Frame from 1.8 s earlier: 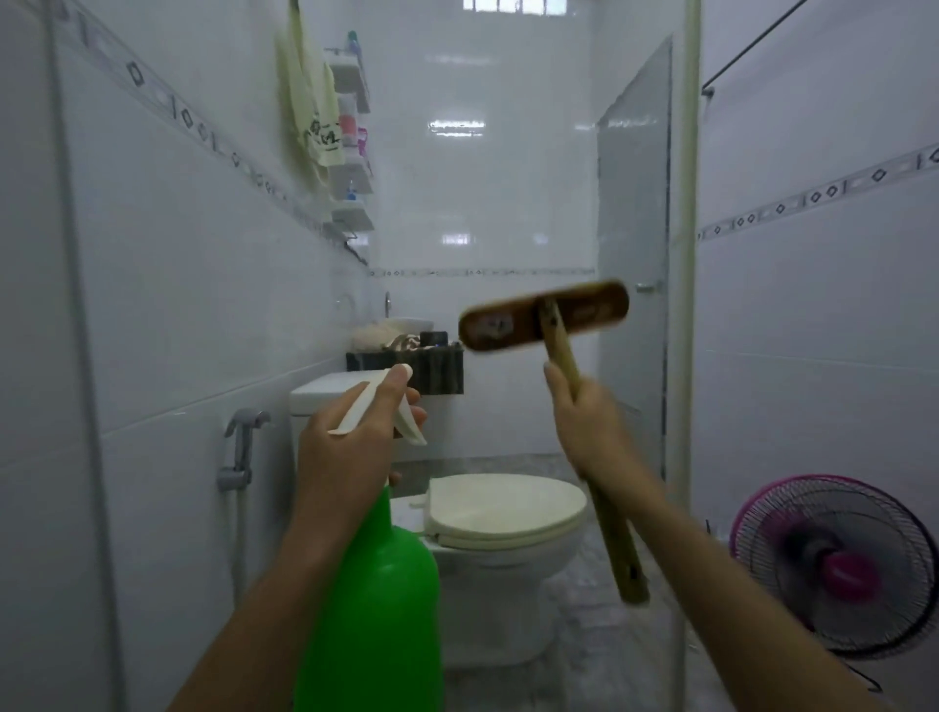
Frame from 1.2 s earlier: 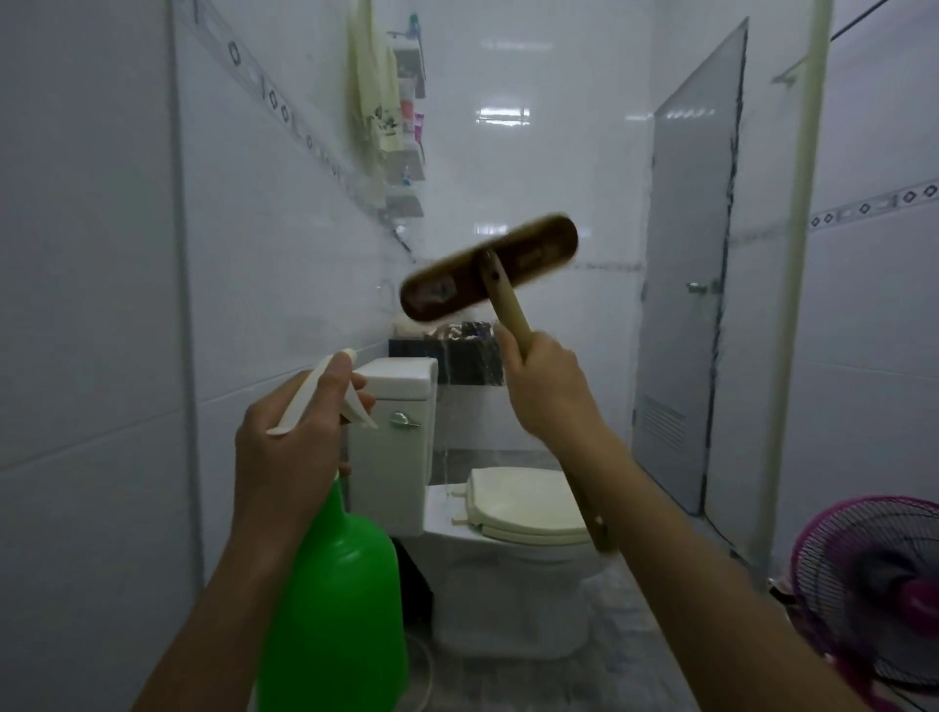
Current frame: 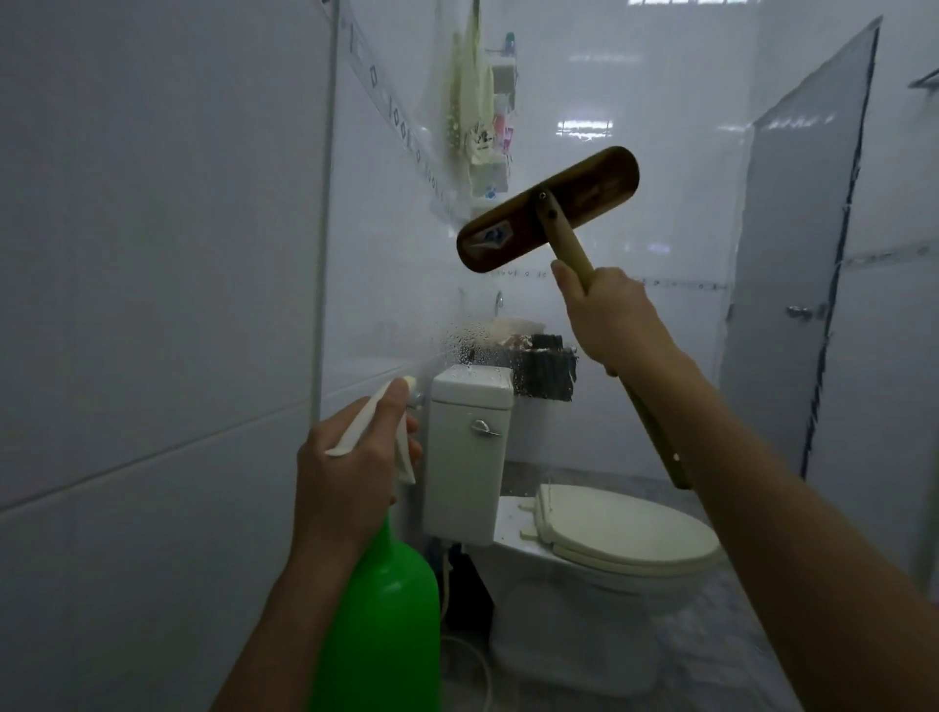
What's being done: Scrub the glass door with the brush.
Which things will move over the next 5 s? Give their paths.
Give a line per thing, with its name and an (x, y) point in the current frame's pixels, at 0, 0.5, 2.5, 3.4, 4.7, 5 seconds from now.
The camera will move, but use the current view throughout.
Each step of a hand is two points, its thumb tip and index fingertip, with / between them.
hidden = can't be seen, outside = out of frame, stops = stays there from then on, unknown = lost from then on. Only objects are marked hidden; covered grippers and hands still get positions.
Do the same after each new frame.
green spray bottle: (384, 575) (323, 560) outside outside outside outside
wooden scrub brush with yellow bristles: (565, 247) (477, 319) (424, 483) (540, 502) (787, 531) outside
left hand: (391, 379)/(417, 427) (315, 355)/(349, 381) (254, 551)/(296, 539) (345, 571)/(378, 592) (549, 594)/(575, 620) (598, 601)/(628, 632)
right hand: (555, 259)/(569, 302) (474, 347)/(491, 379) (428, 514)/(452, 524) (539, 538)/(561, 559) (765, 540)/(776, 595) outside

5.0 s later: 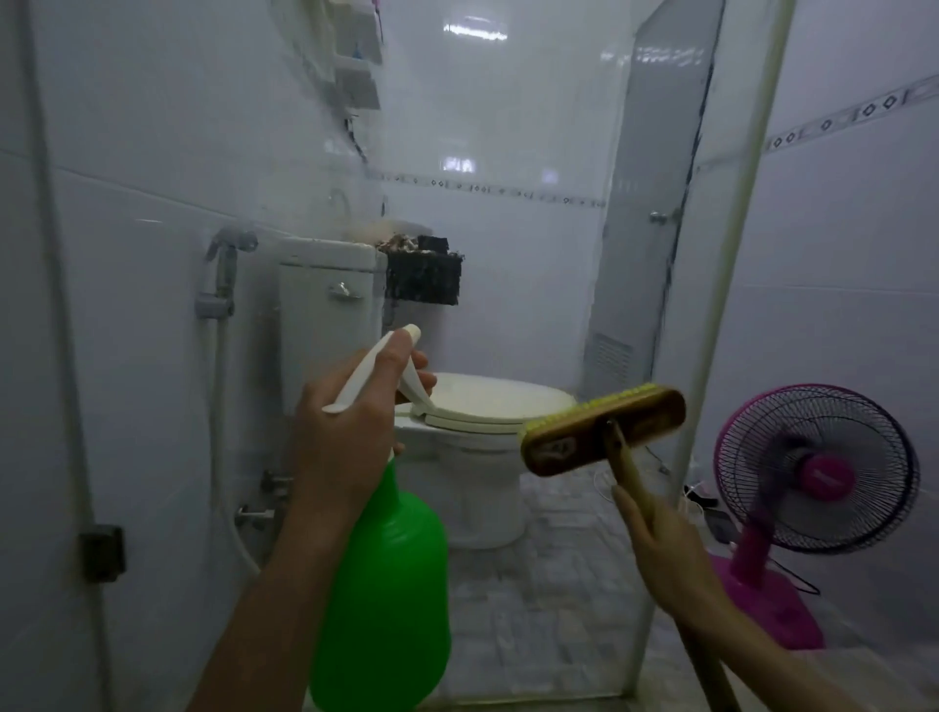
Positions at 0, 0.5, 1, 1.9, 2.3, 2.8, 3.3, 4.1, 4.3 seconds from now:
green spray bottle: (386, 529) (430, 533) (438, 522) (299, 508) (260, 511) (278, 505) (351, 540) (447, 685) outside
wooden scrub brush with yellow bristles: (624, 464) (661, 455) (668, 437) (528, 403) (487, 350) (479, 329) (567, 409) (608, 466) (608, 595)
left hand: (394, 331)/(427, 360) (439, 347)/(467, 371) (447, 349)/(475, 373) (287, 310)/(321, 336) (238, 300)/(278, 326) (265, 301)/(304, 325) (364, 339)/(393, 379) (460, 513)/(484, 522) (466, 576)/(482, 593)
right hand: (613, 492)/(622, 529) (644, 477)/(648, 522) (648, 461)/(649, 510) (523, 437)/(538, 468) (481, 381)/(498, 412) (475, 361)/(495, 392) (562, 438)/(568, 461) (594, 483)/(600, 532) (593, 621)/(590, 656)

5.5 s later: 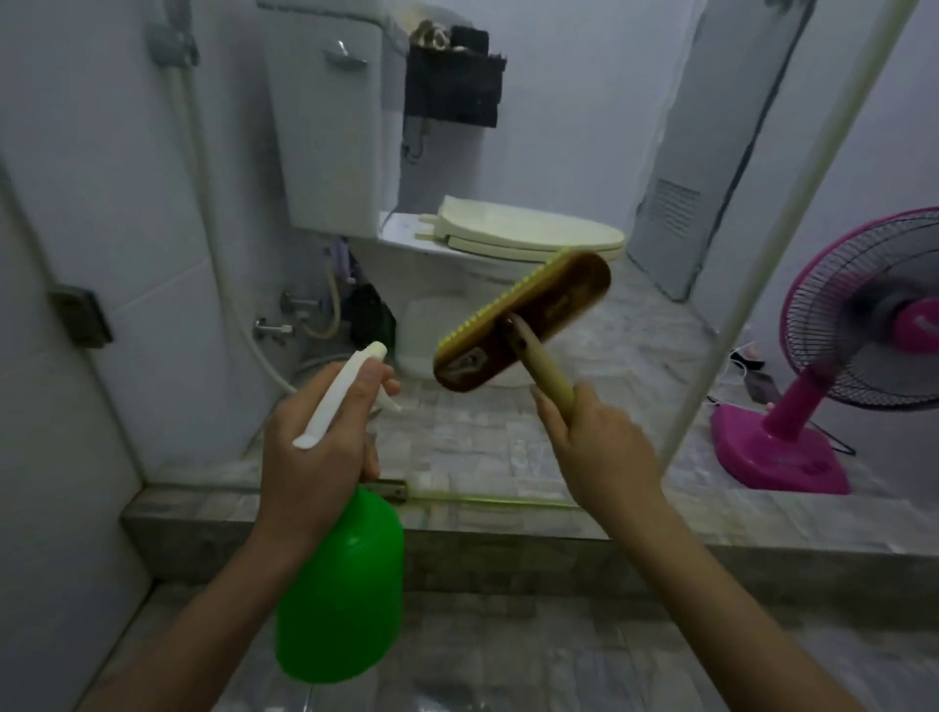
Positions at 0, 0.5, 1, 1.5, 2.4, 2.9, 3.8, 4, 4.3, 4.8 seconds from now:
green spray bottle: (352, 531) (225, 534) (64, 570) outside outside (18, 702) (99, 690) (49, 694) outside outside
wooden scrub brush with yellow bristles: (534, 352) (411, 339) (351, 358) (268, 353) (113, 324) (191, 439) (232, 447) (317, 468) (170, 468) (204, 461)
left hand: (369, 363)/(395, 390) (215, 359)/(257, 375) (11, 374)/(75, 385) outside outside outside/(57, 512) (107, 519)/(145, 520) (37, 518)/(92, 518) (53, 529)/(99, 522) (11, 549)/(64, 548)
right hand: (538, 397)/(561, 420) (424, 387)/(454, 403) (366, 401)/(399, 416) (288, 388)/(335, 404) (146, 355)/(202, 367) (225, 465)/(264, 462) (261, 479)/(295, 476) (333, 505)/(365, 509) (203, 493)/(242, 494) (235, 492)/(260, 495)

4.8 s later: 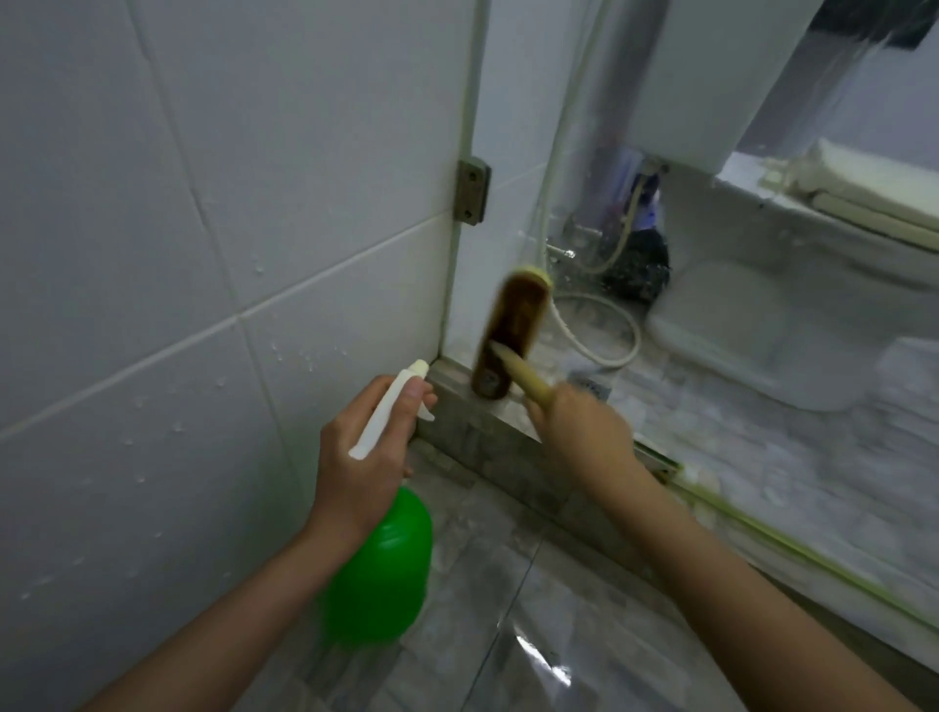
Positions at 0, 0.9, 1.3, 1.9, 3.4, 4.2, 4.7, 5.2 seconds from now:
green spray bottle: (392, 526) (480, 557) (547, 584) (579, 622) (723, 686) (626, 618) (545, 582) (476, 559)
wooden scrub brush with yellow bristles: (512, 360) (707, 470) (899, 564) (937, 591) outside (884, 560) (778, 405) (690, 292)
left hand: (410, 378)/(431, 393) (529, 418)/(543, 436) (595, 445)/(609, 476) (643, 481)/(647, 507) (788, 534)/(821, 550) (684, 463)/(695, 492) (584, 431)/(605, 458) (501, 407)/(528, 427)
right hand: (529, 399)/(547, 412) (719, 520)/(755, 548) (910, 622)/outside (929, 627)/outside outside (843, 564)/(831, 628) (738, 424)/(730, 484) (657, 323)/(651, 371)

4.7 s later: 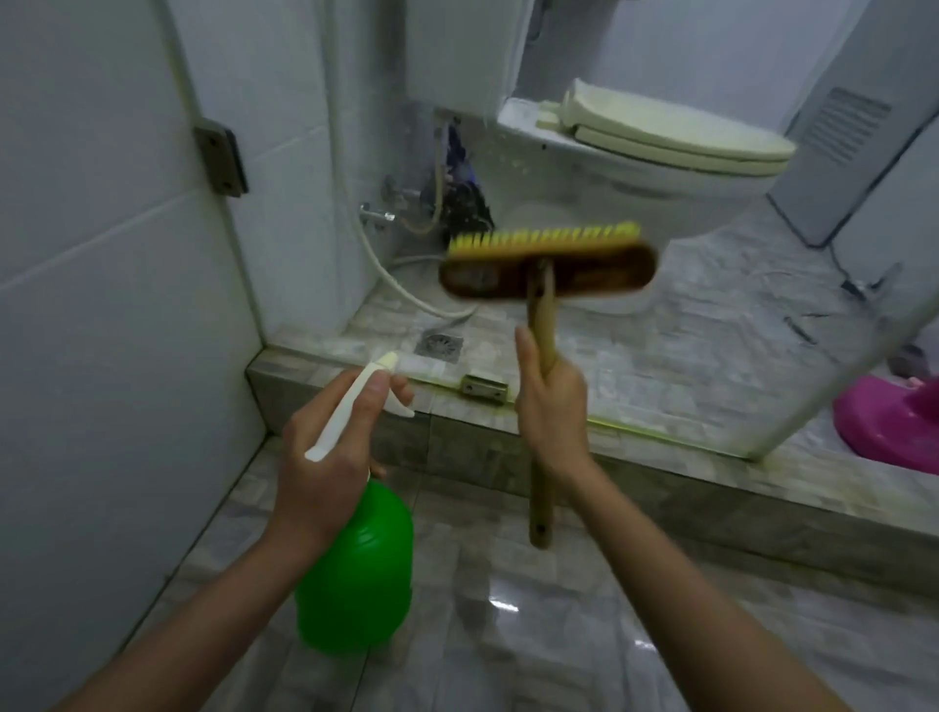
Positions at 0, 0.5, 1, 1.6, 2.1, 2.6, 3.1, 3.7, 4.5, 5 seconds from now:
green spray bottle: (367, 521) (292, 525) (210, 540) (181, 558) (295, 549) (403, 549) (455, 547) (493, 542) (471, 532) (407, 542)
wooden scrub brush with yellow bristles: (543, 308) (446, 224) (319, 203) (370, 203) (522, 245) (632, 325) (783, 342) (734, 450) (579, 443) (547, 442)
left hand: (373, 374)/(406, 394) (285, 372)/(327, 386) (183, 390)/(233, 397) (144, 391)/(207, 398) (284, 374)/(331, 388) (417, 387)/(447, 405) (479, 403)/(500, 416) (521, 396)/(540, 409) (490, 386)/(511, 407) (425, 395)/(451, 411)
right hand: (518, 333)/(523, 386) (428, 259)/(434, 304) (303, 232)/(318, 283) (355, 242)/(365, 294) (501, 282)/(513, 338) (608, 354)/(615, 410) (748, 361)/(737, 419) (723, 460)/(715, 520) (565, 449)/(552, 501) (532, 445)/(528, 502)

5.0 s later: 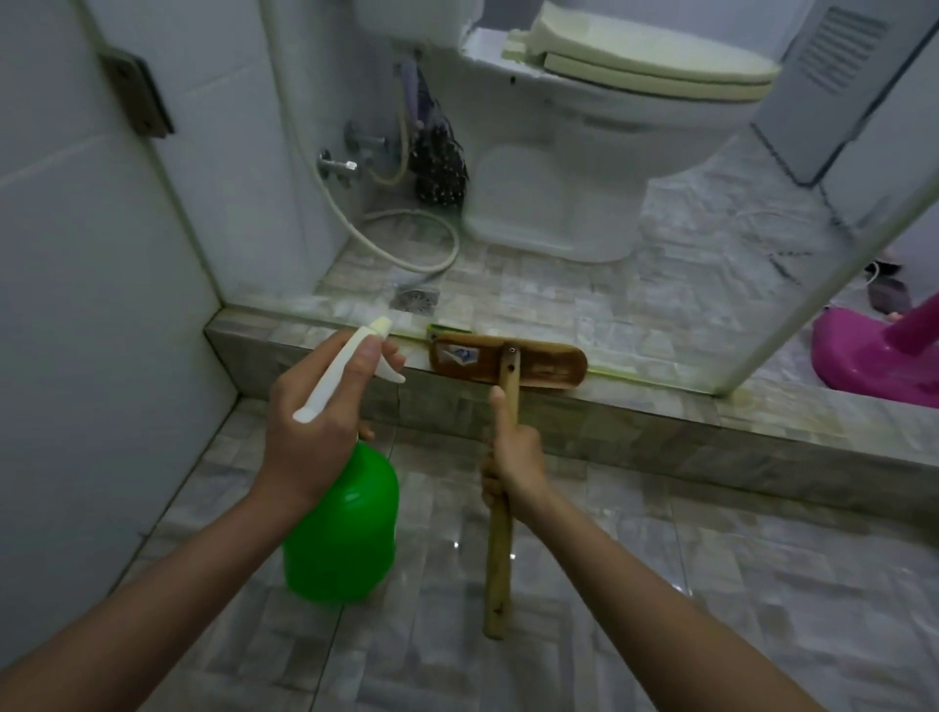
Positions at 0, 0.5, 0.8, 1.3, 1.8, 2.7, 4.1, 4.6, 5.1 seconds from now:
green spray bottle: (354, 482) (231, 488) (204, 484) (202, 486) (178, 508) (369, 490) (428, 454) (408, 451) (304, 451)
wooden scrub brush with yellow bristles: (509, 385) (424, 372) (440, 337) (324, 300) (307, 296) (595, 351) (742, 221) (792, 215) (496, 224)
left hand: (365, 336)/(396, 352) (212, 331)/(253, 331) (186, 330)/(228, 338) (172, 340)/(217, 345) (146, 358)/(197, 367) (386, 344)/(417, 366) (441, 317)/(468, 346) (409, 306)/(446, 333) (293, 289)/(343, 314)
right hand: (494, 389)/(492, 445) (402, 378)/(396, 429) (438, 373)/(456, 386) (342, 332)/(381, 338) (328, 326)/(362, 339) (613, 387)/(651, 394) (717, 251)/(695, 322) (766, 244)/(733, 312) (497, 258)/(537, 316)

